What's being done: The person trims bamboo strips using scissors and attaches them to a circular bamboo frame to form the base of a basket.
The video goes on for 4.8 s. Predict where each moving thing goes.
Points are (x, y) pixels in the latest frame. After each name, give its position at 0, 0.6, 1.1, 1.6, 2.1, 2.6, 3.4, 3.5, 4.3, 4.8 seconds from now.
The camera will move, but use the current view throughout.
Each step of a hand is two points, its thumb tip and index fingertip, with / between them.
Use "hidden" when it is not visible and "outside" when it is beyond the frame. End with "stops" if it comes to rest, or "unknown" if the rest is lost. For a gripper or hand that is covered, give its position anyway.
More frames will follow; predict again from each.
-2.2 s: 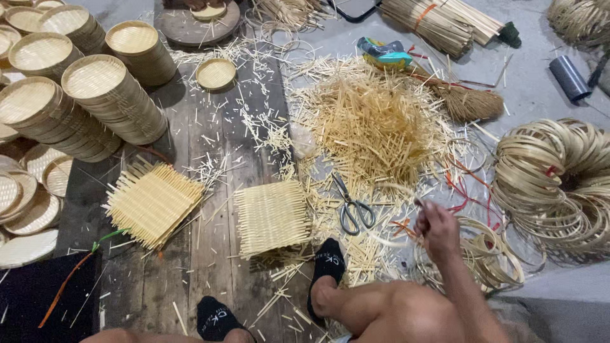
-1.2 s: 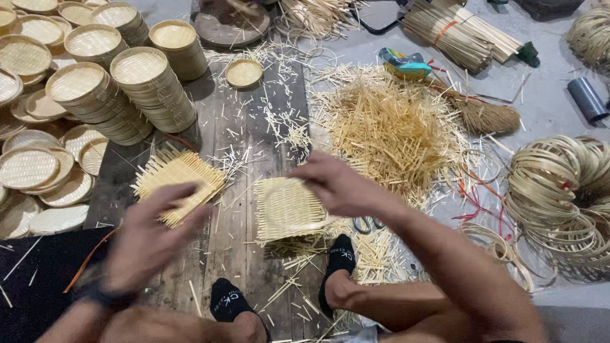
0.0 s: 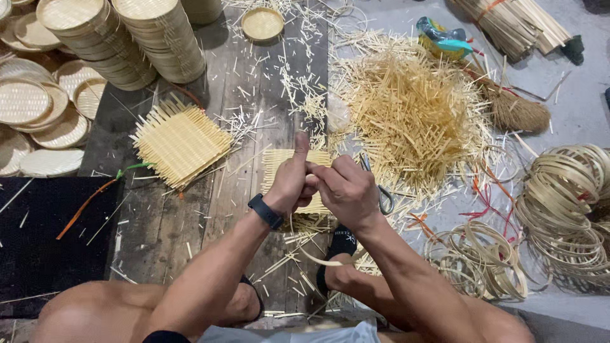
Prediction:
thin bamboo hoop: (324, 217) (312, 176) (309, 173) (303, 174) (292, 192) (286, 192) (287, 185) (287, 187) (285, 189) (292, 188)
left hand: (299, 135)/(311, 178) (276, 140)/(284, 152) (277, 145)/(273, 160) (274, 152)/(273, 165) (265, 192)/(261, 190) (259, 191)/(256, 192) (259, 185)/(256, 182) (260, 188)/(255, 186) (258, 188)/(252, 186) (289, 161)/(289, 163)
right hand: (317, 176)/(315, 168) (359, 152)/(339, 162) (354, 154)/(338, 169) (341, 159)/(330, 170) (316, 186)/(320, 182) (312, 189)/(317, 195) (312, 178)/(314, 175) (312, 178)/(314, 175) (309, 181)/(312, 178) (282, 214)/(282, 222)

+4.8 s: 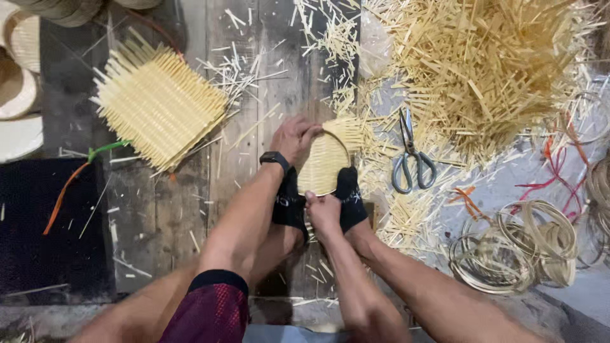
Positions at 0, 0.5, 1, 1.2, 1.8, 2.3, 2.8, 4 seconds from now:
thin bamboo hoop: (319, 163) (316, 164) (317, 166) (313, 168) (314, 175) (323, 171) (320, 172) (333, 176)
woven bamboo mat: (320, 160) (319, 160) (319, 162) (319, 172) (330, 178) (335, 166) (326, 170) (347, 170)
large metal scissors: (411, 153) (411, 153) (411, 153) (411, 153) (409, 162) (400, 180) (377, 190) (380, 179)
round wooden mold with block handle: hidden hidden hidden hidden (314, 175) (324, 171) (322, 172) (336, 177)
left hand: (317, 131)/(317, 131) (315, 129)/(318, 127) (316, 129)/(308, 136) (320, 151)/(316, 133) (327, 202)/(308, 162) (332, 190)/(337, 148) (328, 192)/(327, 157) (338, 197)/(334, 156)
right hand: (306, 192)/(306, 201) (320, 130)/(331, 124) (329, 129)/(330, 140) (418, 141)/(418, 137) (403, 192)/(419, 181) (385, 198)/(393, 198) (361, 201)/(366, 215) (392, 192)/(399, 180)

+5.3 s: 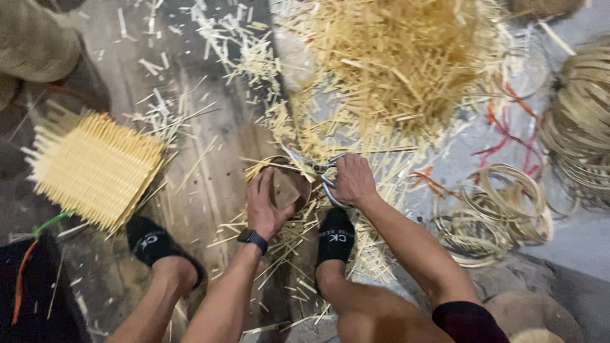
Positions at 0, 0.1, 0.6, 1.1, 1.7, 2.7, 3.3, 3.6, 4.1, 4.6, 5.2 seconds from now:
thin bamboo hoop: (282, 187) (280, 187) (278, 189) (271, 189) (268, 191) (265, 190) (273, 191) (281, 196) (280, 199) (282, 196) (273, 191)
woven bamboo mat: (281, 182) (279, 184) (276, 187) (269, 188) (267, 189) hidden hidden hidden hidden hidden hidden
large metal scissors: (318, 172) (321, 175) (321, 176) (317, 176) (318, 179) (321, 178) (364, 161) stops
round wooden mold with block handle: (284, 188) (282, 188) (280, 190) (272, 190) (270, 192) (267, 191) (273, 193) (283, 200) (280, 201) (283, 195) (275, 190)
left hand: (291, 207)/(270, 168) (288, 208)/(269, 168) (286, 214)/(272, 168) (286, 202)/(250, 173) (273, 214)/(263, 171) (292, 207)/(265, 167) (257, 175)/(236, 164) (266, 173)/(264, 171) (245, 178)/(243, 176) (257, 204)/(252, 202) (257, 208)/(260, 214)
right hand: (327, 182)/(341, 167) (329, 182)/(344, 170) (337, 180)/(347, 174) (322, 189)/(340, 175) (326, 184)/(340, 176) (329, 185)/(343, 176) (355, 176)/(374, 167) (314, 190)/(316, 178) (305, 190)/(311, 186) (307, 198)/(310, 200) (300, 198)/(304, 204)

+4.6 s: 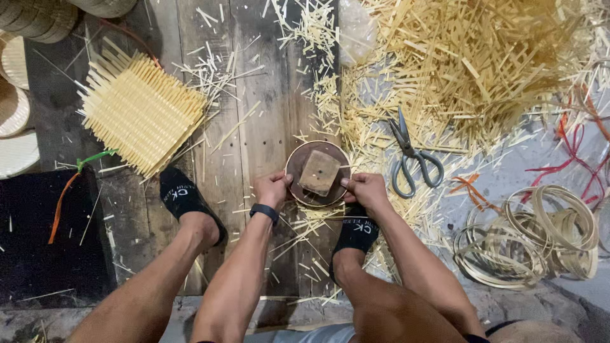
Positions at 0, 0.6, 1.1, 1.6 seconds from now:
thin bamboo hoop: (317, 173) (310, 167) (317, 178) (301, 178)
round wooden mold with block handle: (318, 173) (313, 167) (322, 185) (323, 193)
left hand: (290, 176)/(285, 173) (291, 180)/(292, 187) (308, 168)/(310, 158) (281, 156)/(280, 172)
right hand: (343, 181)/(345, 184) (337, 180)/(339, 186) (324, 183)/(328, 182) (335, 183)/(331, 183)

